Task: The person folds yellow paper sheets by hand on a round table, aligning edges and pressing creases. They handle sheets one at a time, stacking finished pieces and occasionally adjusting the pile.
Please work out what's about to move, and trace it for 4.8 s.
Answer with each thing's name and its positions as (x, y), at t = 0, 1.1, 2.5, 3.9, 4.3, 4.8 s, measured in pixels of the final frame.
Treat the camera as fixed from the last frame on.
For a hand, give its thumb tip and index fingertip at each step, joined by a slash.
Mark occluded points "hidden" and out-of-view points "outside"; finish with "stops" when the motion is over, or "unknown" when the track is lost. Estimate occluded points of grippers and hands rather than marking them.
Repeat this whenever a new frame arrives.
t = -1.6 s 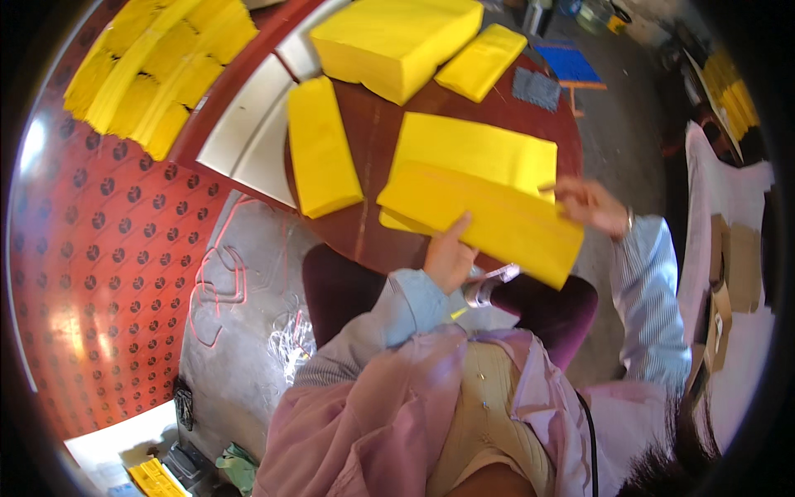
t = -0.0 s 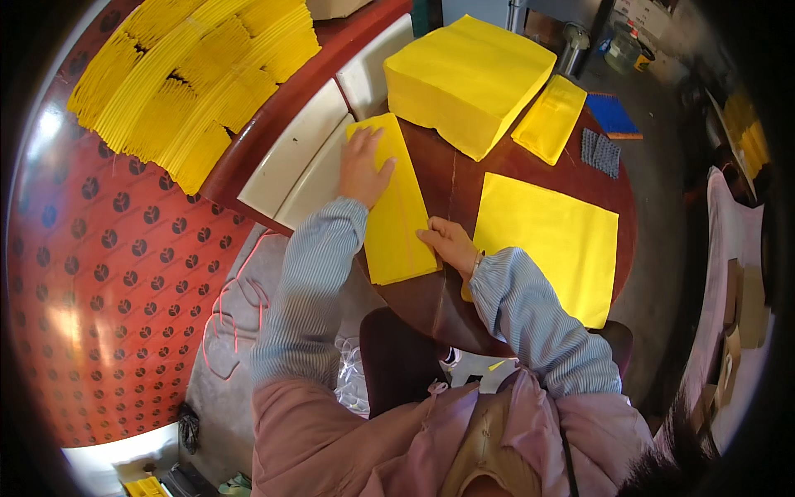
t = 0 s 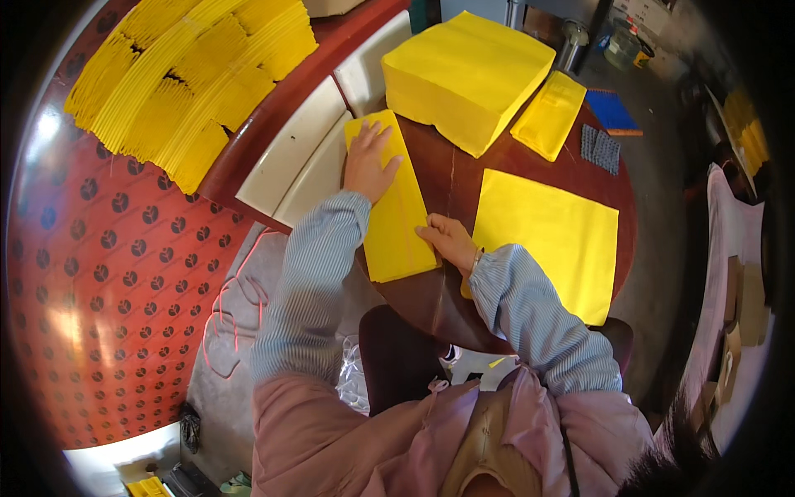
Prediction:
sheaf of flat yellow paper sheets: (547, 242) (547, 242) (555, 274) outside (460, 22) (475, 61)
left hand: (397, 159)/(380, 127) (405, 147)/(389, 120) (493, 316)/(494, 277) outside (420, 72)/(444, 59) (461, 103)/(474, 89)
right hand: (417, 229)/(423, 239) (379, 290)/(372, 252) (592, 295)/(587, 294) outside (537, 13)/(542, 8) (525, 39)/(540, 28)

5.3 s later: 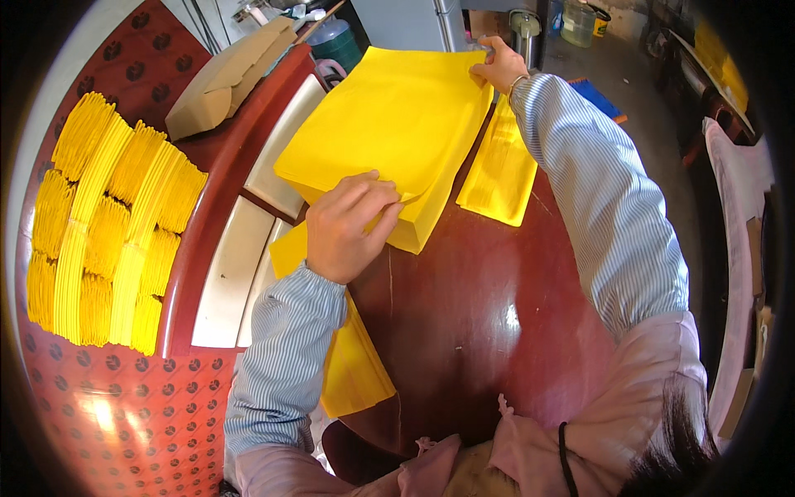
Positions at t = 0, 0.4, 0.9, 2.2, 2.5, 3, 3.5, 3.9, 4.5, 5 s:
sheaf of flat yellow paper sheets: (388, 127) (387, 129) (387, 129) (404, 126) (408, 125) (405, 125) (403, 120) (400, 123) (393, 126) (377, 113)
left hand: (393, 203)/(388, 199) (389, 209)/(393, 202) (394, 215)/(397, 201) (392, 214)/(388, 188) (388, 208)/(382, 186) (383, 204)/(377, 185) (387, 204)/(377, 186) (390, 214)/(387, 184) (394, 202)/(399, 175) (376, 176)/(386, 147)
right hand: (468, 66)/(482, 41) (468, 69)/(478, 46) (466, 69)/(476, 45) (501, 360)/(494, 351) (496, 364)/(490, 355) (491, 362)/(485, 351) (416, 227)/(398, 216) (416, 222)/(397, 210) (428, 210)/(422, 182) (435, 131)/(418, 106)

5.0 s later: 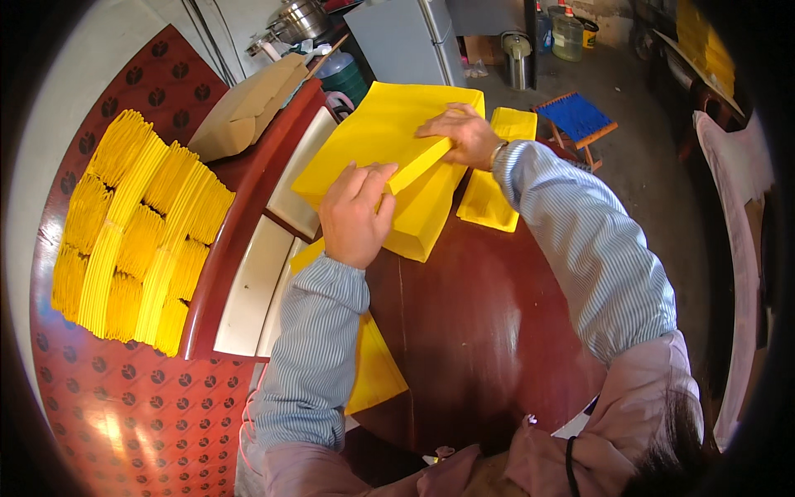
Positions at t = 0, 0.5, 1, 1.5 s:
sheaf of flat yellow paper sheets: (383, 139) (379, 124) (438, 200) (572, 382)
left hand: (384, 191)/(391, 166) (335, 171)/(342, 141) (237, 280)/(204, 227) (466, 354)/(468, 343)
right hand: (434, 153)/(418, 131) (458, 84)/(450, 72) (619, 86)/(597, 47) (646, 288)/(636, 259)

